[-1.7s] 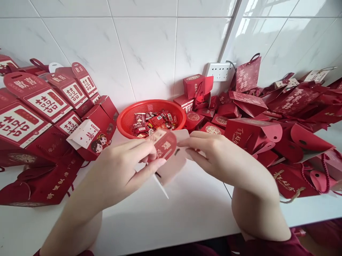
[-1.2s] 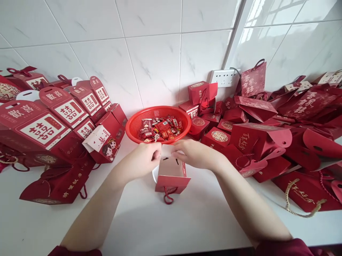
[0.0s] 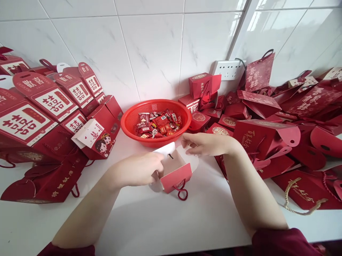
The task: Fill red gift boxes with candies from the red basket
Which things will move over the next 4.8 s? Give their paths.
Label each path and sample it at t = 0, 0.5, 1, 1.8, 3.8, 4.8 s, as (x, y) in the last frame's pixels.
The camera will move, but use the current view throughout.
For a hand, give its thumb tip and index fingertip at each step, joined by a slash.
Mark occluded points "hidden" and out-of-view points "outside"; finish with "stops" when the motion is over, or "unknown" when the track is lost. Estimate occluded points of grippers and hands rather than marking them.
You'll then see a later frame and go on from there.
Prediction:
red gift box with white double-happiness panel and cord: (174, 171) (175, 175) (174, 178) (164, 176) (160, 171) (160, 171)
left hand: (151, 177)/(150, 183) (158, 180)/(153, 185) (158, 173)/(159, 177) (157, 159)/(153, 165) (141, 141)/(143, 148) (142, 142)/(147, 145)
right hand: (190, 153)/(186, 150) (179, 163)/(192, 166) (182, 165)/(192, 165) (172, 171)/(176, 170) (159, 130)/(161, 127) (168, 140)/(167, 145)

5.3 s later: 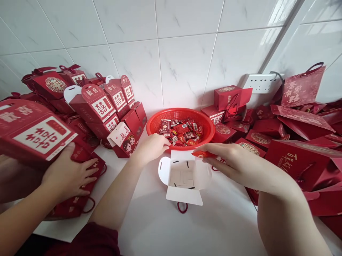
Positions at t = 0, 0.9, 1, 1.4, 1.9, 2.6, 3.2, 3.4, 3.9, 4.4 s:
red gift box with white double-happiness panel and cord: (183, 178) (183, 178) (183, 178) (183, 178) (183, 178) (183, 178) (183, 178) (183, 178) (186, 176) (191, 175)
orange-red candy packet: (200, 154) (190, 164) (189, 164) (190, 164) (190, 164) (189, 164) (187, 166) (195, 182) stops
left hand: (168, 146)/(173, 148) (169, 145)/(173, 146) (168, 144)/(174, 146) (169, 145)/(173, 146) (169, 145)/(173, 148) (169, 145)/(173, 146) (170, 145)/(172, 147) (169, 144)/(171, 148) (180, 157)/(166, 162) (182, 157)/(169, 163)
right hand: (206, 158)/(196, 154) (194, 167)/(188, 168) (193, 167)/(188, 167) (192, 166)/(192, 169) (193, 166)/(190, 168) (193, 166)/(189, 167) (191, 165)/(187, 167) (196, 157)/(191, 160) (191, 134)/(193, 131) (191, 137)/(193, 135)

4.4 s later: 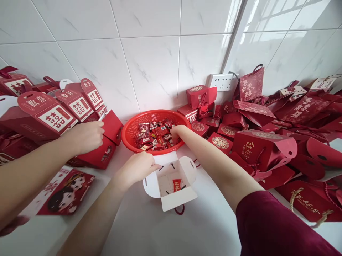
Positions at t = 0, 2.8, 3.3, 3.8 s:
left hand: (162, 165)/(148, 175) (156, 154)/(155, 159) stops
right hand: (171, 141)/(173, 138) (165, 146)/(166, 143) (165, 147)/(166, 145) (170, 142)/(168, 143)

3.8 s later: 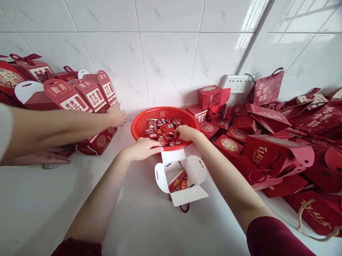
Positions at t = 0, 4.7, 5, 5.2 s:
left hand: (164, 148)/(161, 153) (158, 135)/(156, 135) (158, 131)/(155, 130) (156, 135)/(155, 132)
right hand: (177, 138)/(175, 140) (181, 133)/(183, 139) stops

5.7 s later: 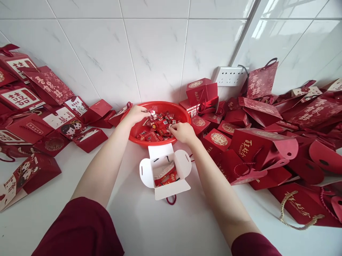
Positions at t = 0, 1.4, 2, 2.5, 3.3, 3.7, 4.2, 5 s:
red gift box with white double-happiness panel and cord: (166, 173) (166, 173) (162, 190) (168, 186) (163, 182) stops
left hand: (153, 116)/(150, 116) (52, 141)/(41, 134) (136, 206)/(156, 175) unknown
right hand: (171, 127)/(172, 134) (182, 163)/(184, 144) (181, 183)/(183, 186) (192, 166)/(179, 161) (175, 178)/(166, 176) (173, 175)/(165, 174) (176, 177)/(171, 168) (174, 183)/(163, 179)

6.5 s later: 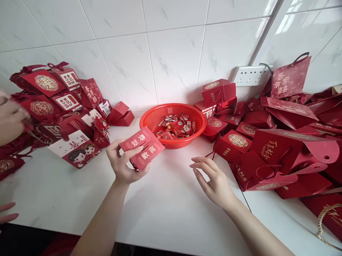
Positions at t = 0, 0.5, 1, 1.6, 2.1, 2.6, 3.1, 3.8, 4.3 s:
red gift box with white double-happiness panel and cord: (142, 149) (122, 140) (136, 135) (137, 116) stops
dark red gift box with gold emblem and cord: (214, 128) (214, 128) (214, 128) (214, 128) (214, 128) (214, 128) (212, 124) (231, 108) (182, 172)
left hand: (150, 161)/(141, 149) (133, 146)/(120, 136) (142, 140)/(126, 129) (139, 122)/(130, 114) (142, 116)/(129, 112) (130, 116)/(120, 107) (188, 172)/(195, 160) (178, 171)/(187, 158) (171, 160)/(181, 169)
right hand: (197, 173)/(191, 170) (196, 174)/(189, 171) (195, 174)/(188, 172) (192, 173)/(184, 172) (192, 174)/(183, 172) (190, 167)/(185, 165) (210, 137)/(207, 136) (252, 102)/(246, 97) (191, 150)/(185, 154)

